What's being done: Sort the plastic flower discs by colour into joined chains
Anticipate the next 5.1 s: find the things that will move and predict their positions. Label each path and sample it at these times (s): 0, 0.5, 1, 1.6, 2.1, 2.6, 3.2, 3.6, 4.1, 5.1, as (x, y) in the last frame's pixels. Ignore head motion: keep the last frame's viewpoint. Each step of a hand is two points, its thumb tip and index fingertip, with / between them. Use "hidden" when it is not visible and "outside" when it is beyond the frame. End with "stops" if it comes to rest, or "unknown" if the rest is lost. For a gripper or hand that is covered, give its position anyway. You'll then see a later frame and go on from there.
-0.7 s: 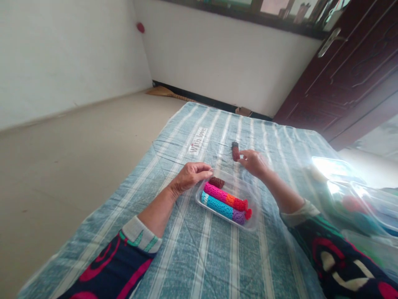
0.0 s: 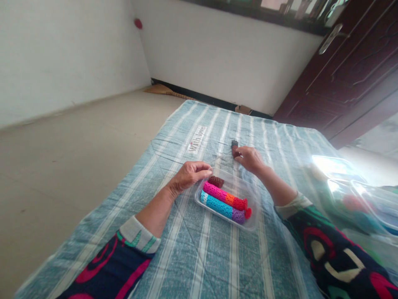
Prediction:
brown flower disc: (236, 155) (235, 156) (236, 155) (222, 185) (221, 184) (225, 185) (225, 185) (225, 185) (225, 185) hidden
brown flower disc: hidden hidden hidden hidden hidden hidden (235, 151) (234, 151) (237, 163) (232, 187)
right hand: (237, 158)/(235, 157) (237, 156)/(235, 157) (237, 157)/(236, 155) (229, 182)/(227, 188) (225, 185)/(221, 188) (234, 163)/(233, 166) (236, 155)/(233, 154) (237, 155)/(235, 153) (237, 165)/(241, 164) (239, 179)/(236, 185)

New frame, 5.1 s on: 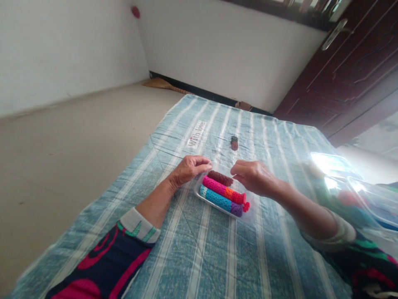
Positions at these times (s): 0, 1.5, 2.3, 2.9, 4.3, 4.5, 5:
brown flower disc: (234, 147) (234, 145) (233, 181) stops
right hand: (238, 173)/(235, 179) (235, 148)/(232, 146) (234, 180)/(233, 184) (232, 182)/(230, 184) (236, 147)/(233, 145) stops

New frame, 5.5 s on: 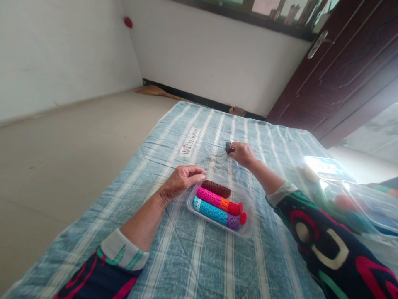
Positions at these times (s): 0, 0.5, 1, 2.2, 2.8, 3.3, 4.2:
brown flower disc: (230, 150) (233, 160) (231, 195) (234, 194) (234, 194) (234, 194) hidden
right hand: (232, 153)/(230, 152) (234, 162)/(237, 162) (233, 192)/(232, 197) (244, 204)/(243, 212) (244, 221)/(244, 215) (244, 192)/(244, 187) (229, 152)/(226, 147)

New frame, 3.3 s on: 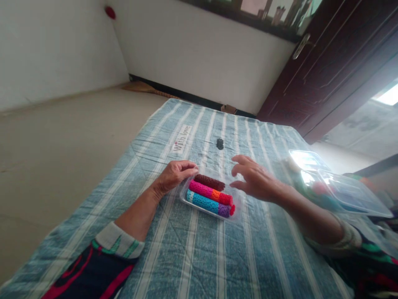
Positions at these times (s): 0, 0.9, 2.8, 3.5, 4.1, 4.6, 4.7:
bunch of black flower discs: (220, 145) (219, 144) (218, 143) (217, 142) (216, 142) (224, 186) (222, 186)
right hand: (233, 183)/(233, 179) (219, 148)/(216, 144) (216, 141)/(220, 141) (217, 141)/(218, 138) (217, 143)/(216, 140) (228, 183)/(224, 188) (227, 186)/(224, 191)

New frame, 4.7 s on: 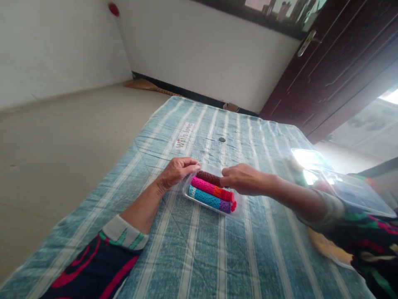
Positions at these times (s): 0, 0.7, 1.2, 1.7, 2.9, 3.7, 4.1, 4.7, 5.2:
single black flower disc: (223, 140) (223, 140) (223, 140) (223, 140) (223, 140) (221, 141) (226, 154) (229, 185) (236, 188)
right hand: (228, 182)/(225, 188) (236, 178)/(235, 183) (228, 176)/(226, 178) (227, 181)/(227, 183) (233, 179)/(232, 180) (219, 142)/(221, 138) (226, 158)/(226, 157) (233, 185)/(229, 186) (235, 185)/(230, 184)

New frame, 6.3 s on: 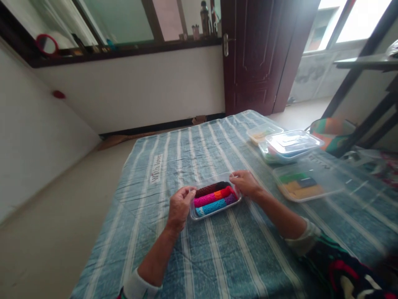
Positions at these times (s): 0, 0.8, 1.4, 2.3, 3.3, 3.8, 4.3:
clear tub of coloured disc chains: (215, 199) (216, 197) (231, 177) (241, 168) (241, 173) stops
clear plastic lid: (351, 179) (351, 179) (351, 179) (351, 179) (351, 179) (369, 189) (362, 157)
left hand: (196, 190)/(196, 189) (197, 191)/(195, 185) (213, 174)/(212, 170) (226, 166)/(223, 164) (224, 169)/(224, 167) stops
right hand: (230, 181)/(232, 185) (232, 182)/(239, 192) (252, 164)/(247, 167) (244, 178)/(239, 183) (358, 201)/(348, 205) (362, 203)/(354, 206) outside/(380, 179)

